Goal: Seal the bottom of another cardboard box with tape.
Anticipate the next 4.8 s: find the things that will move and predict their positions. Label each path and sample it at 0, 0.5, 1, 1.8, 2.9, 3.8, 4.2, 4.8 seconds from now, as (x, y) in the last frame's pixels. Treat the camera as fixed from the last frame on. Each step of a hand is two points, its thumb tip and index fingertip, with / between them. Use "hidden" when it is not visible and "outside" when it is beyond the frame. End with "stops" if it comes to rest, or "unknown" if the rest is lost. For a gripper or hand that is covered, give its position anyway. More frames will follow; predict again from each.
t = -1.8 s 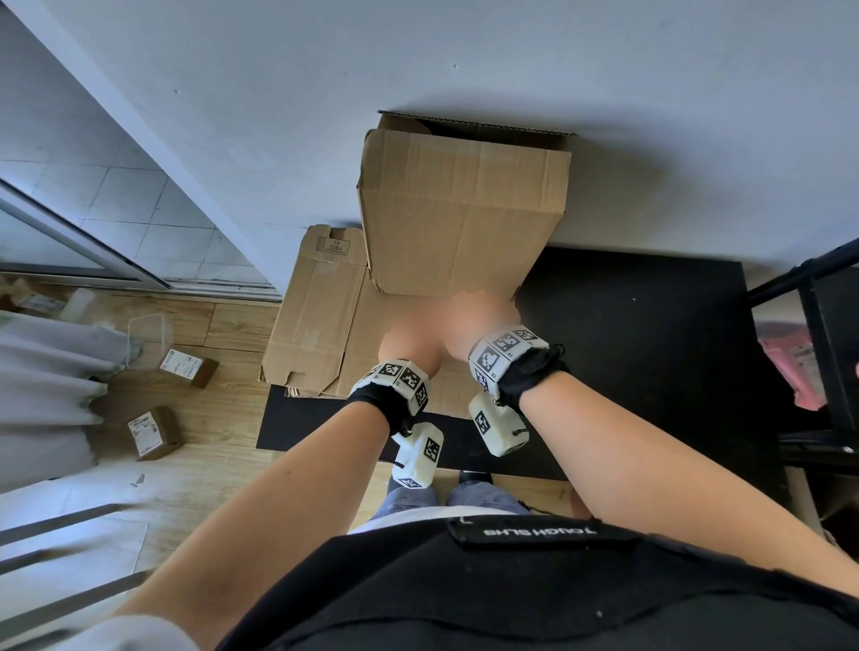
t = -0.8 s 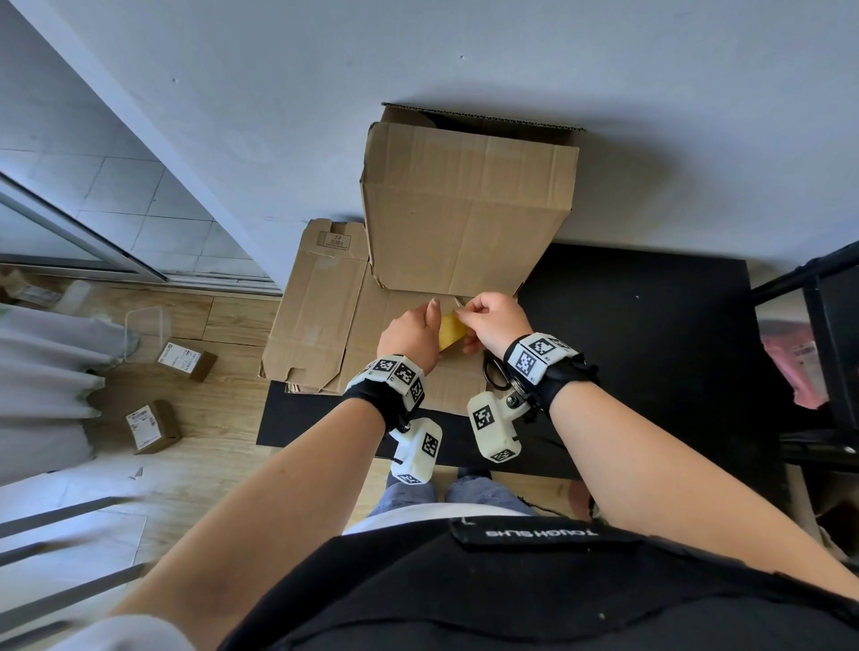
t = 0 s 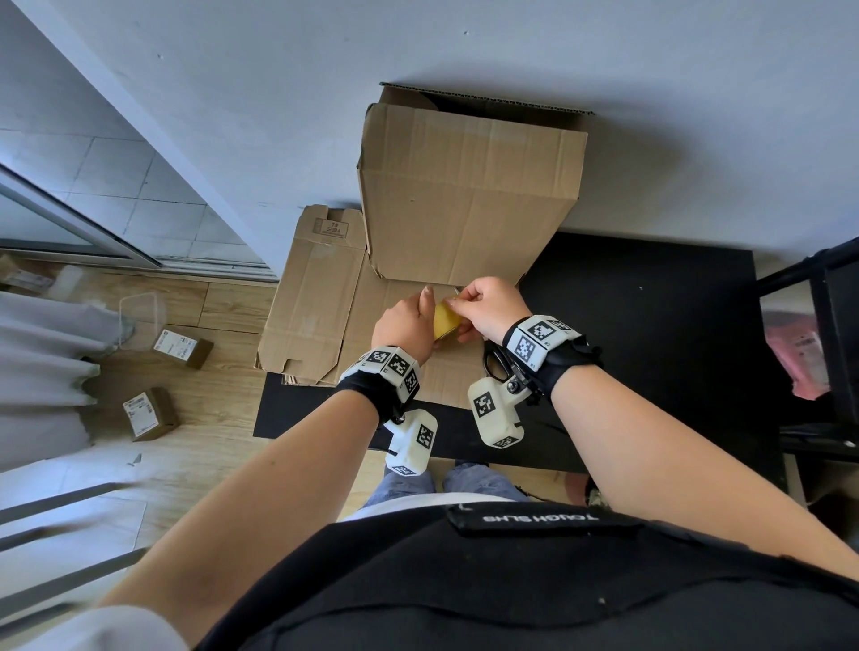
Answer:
yellow tape roll: (446, 319) (445, 324) (444, 328) (445, 334) (439, 327) (458, 350) stops
left hand: (427, 289)/(429, 320) (427, 292)/(429, 321) (425, 297)/(427, 324) (435, 297)/(436, 332) (431, 306)/(433, 332) (448, 333)/(429, 333) (449, 338)/(444, 322) (436, 330)/(454, 318)
right hand: (444, 297)/(457, 307) (444, 302)/(454, 310) (450, 309)/(455, 313) (455, 299)/(461, 300) (449, 305)/(451, 318) (450, 308)/(458, 328) (450, 311)/(463, 333) (465, 308)/(479, 330)

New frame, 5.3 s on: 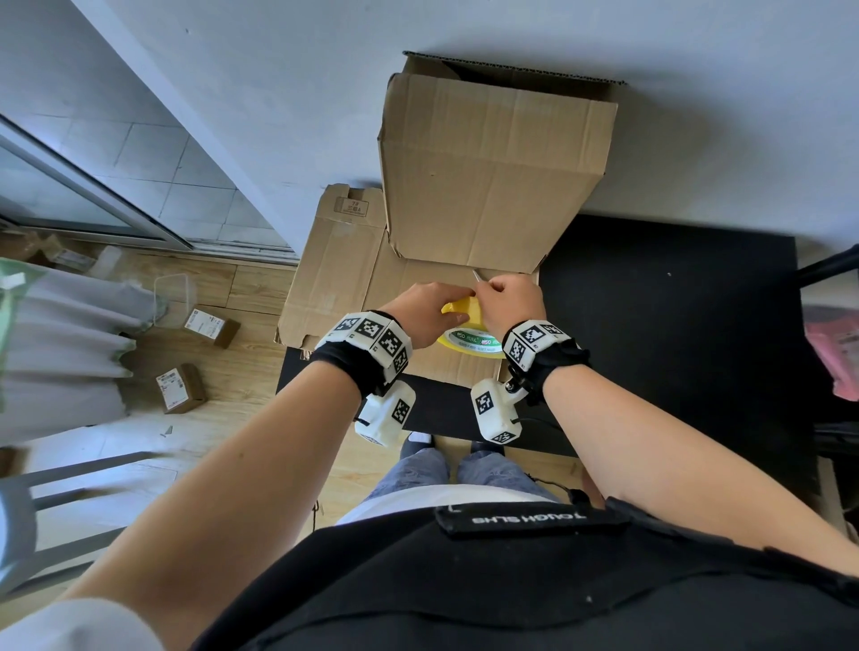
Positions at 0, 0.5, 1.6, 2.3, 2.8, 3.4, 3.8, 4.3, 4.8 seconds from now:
left hand: (462, 314)/(475, 293) (454, 316)/(470, 292) (460, 292)/(477, 274) (479, 295)/(456, 298) (472, 297)/(463, 298) (461, 300)/(471, 285) (456, 298)/(448, 300) (473, 316)/(455, 313) (467, 319)/(451, 322)

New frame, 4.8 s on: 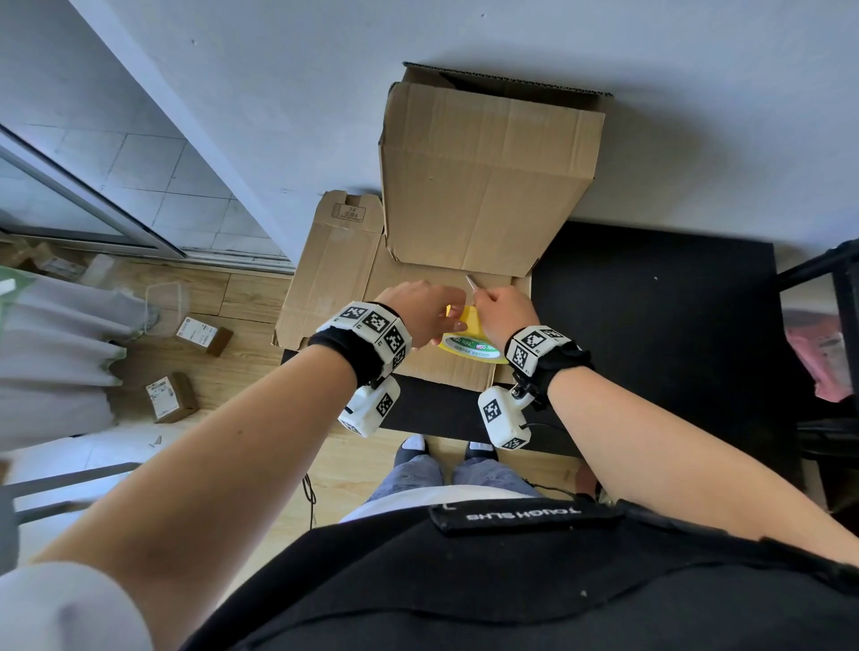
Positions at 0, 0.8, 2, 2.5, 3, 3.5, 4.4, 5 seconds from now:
yellow tape roll: (472, 338) (480, 334) (491, 333) (484, 329) (481, 327) (477, 334) (483, 331) (495, 327)
left hand: (463, 318)/(448, 321) (477, 305)/(446, 305) (459, 302)/(472, 276) (455, 290)/(457, 292) (462, 296)/(470, 288) (452, 303)/(466, 294) (462, 294)/(471, 286) (475, 288)/(483, 284)
right hand: (480, 292)/(482, 321) (469, 291)/(476, 310) (465, 285)/(472, 307) (469, 283)/(481, 305) (471, 307)/(465, 295) (463, 313)/(461, 304) (467, 304)/(467, 295) (488, 305)/(484, 293)

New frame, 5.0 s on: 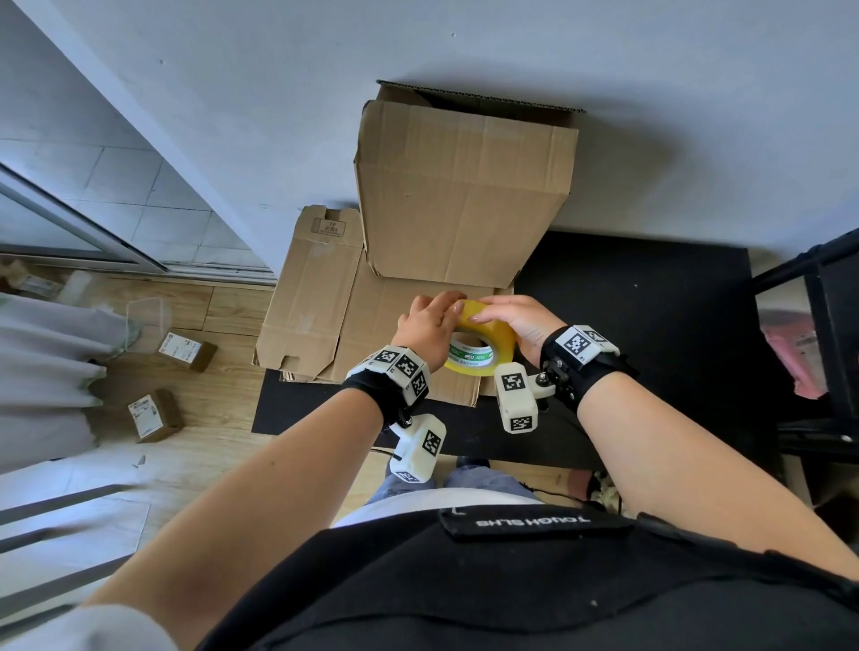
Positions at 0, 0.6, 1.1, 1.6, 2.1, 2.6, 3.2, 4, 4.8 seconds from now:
yellow tape roll: (478, 341) (477, 341) (476, 344) (466, 343) (466, 346) (471, 345) (455, 339) (461, 339) (455, 342)
left hand: (456, 302)/(464, 297) (455, 304)/(463, 301) (455, 307)/(464, 303) (442, 308)/(446, 297) (451, 313)/(441, 308) (432, 323)/(439, 305) (405, 295)/(400, 302) (432, 308)/(436, 298) (418, 315)/(418, 331)
right hand: (469, 319)/(465, 307) (464, 322)/(464, 312) (458, 320)/(465, 316) (457, 306)/(459, 313) (453, 307)/(450, 307) (446, 305)/(445, 306) (444, 302)/(447, 306) (444, 296)/(444, 302) (439, 304)/(438, 309)

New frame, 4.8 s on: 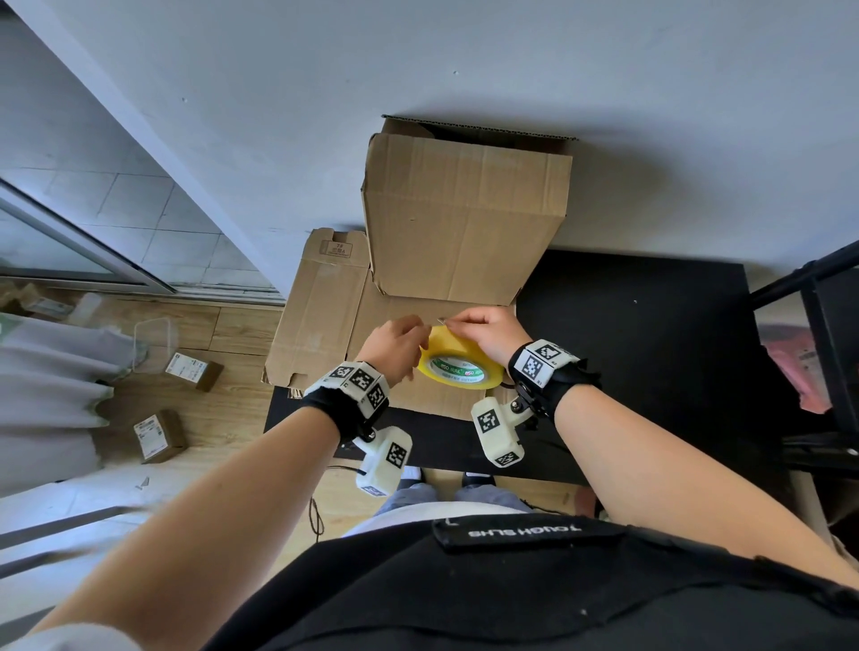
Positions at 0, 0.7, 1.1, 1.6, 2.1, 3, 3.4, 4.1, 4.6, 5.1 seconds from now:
yellow tape roll: (459, 358) (466, 361) (462, 363) (468, 361) (467, 360) (442, 262) (509, 72) (663, 17) (614, 123) (650, 120)
assembled cardboard box: (464, 212) (464, 212) (464, 212) (464, 212) (464, 212) (464, 212) (464, 212) (464, 212) (464, 212) (475, 185)
left hand: (424, 333)/(423, 348) (447, 336)/(435, 333) (434, 328)/(428, 334) (448, 332)/(428, 335) (439, 328)/(428, 340) (447, 183)/(412, 202) (426, 11)/(432, 59) outside (428, 77)/(411, 73) (399, 72)/(389, 65)
right hand: (443, 322)/(443, 326) (455, 316)/(448, 327) (460, 312)/(474, 352) (461, 312)/(477, 350) (458, 313)/(484, 349) (415, 271)/(414, 258) (426, 125)/(448, 104) (516, 34)/outside (530, 109)/(572, 114) (554, 147)/(644, 73)

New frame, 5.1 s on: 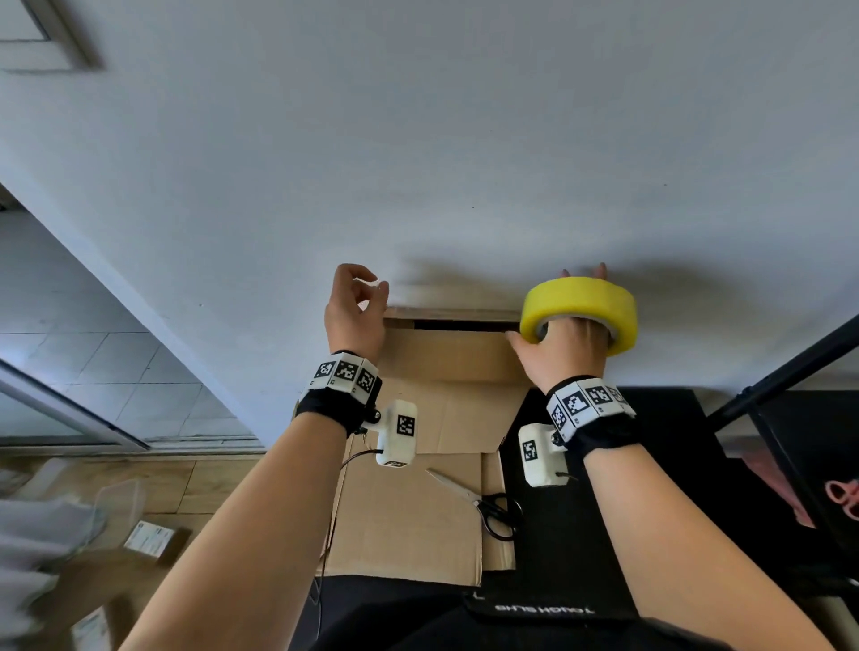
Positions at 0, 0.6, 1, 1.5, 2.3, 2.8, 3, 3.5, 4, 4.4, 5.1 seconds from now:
yellow tape roll: (578, 313) (564, 316) (564, 318) (570, 320) (568, 318) (538, 302) (537, 303) (536, 304) (537, 306) (538, 308) (554, 311)
assembled cardboard box: (450, 376) (446, 374) (450, 372) (453, 373) (447, 374) (432, 376) (432, 376) (431, 376) (431, 378) (432, 378) (449, 376)
left hand: (382, 287)/(374, 283) (375, 314)/(368, 314) (373, 318)/(369, 315) (373, 321)/(374, 316) (356, 320)/(351, 318) (338, 324)/(326, 323) (337, 324)/(326, 319) (336, 338)/(328, 331) (354, 353)/(352, 345) (361, 349)/(358, 352) (401, 329)/(370, 319)
right hand: (509, 329)/(566, 277) (535, 360)/(538, 357) (536, 358)/(544, 356) (516, 303)/(532, 340) (511, 324)/(530, 341) (493, 326)/(510, 331) (490, 320)/(510, 326) (484, 311)/(509, 322) (485, 312)/(510, 323) (488, 315)/(511, 326) (489, 327)/(532, 340)

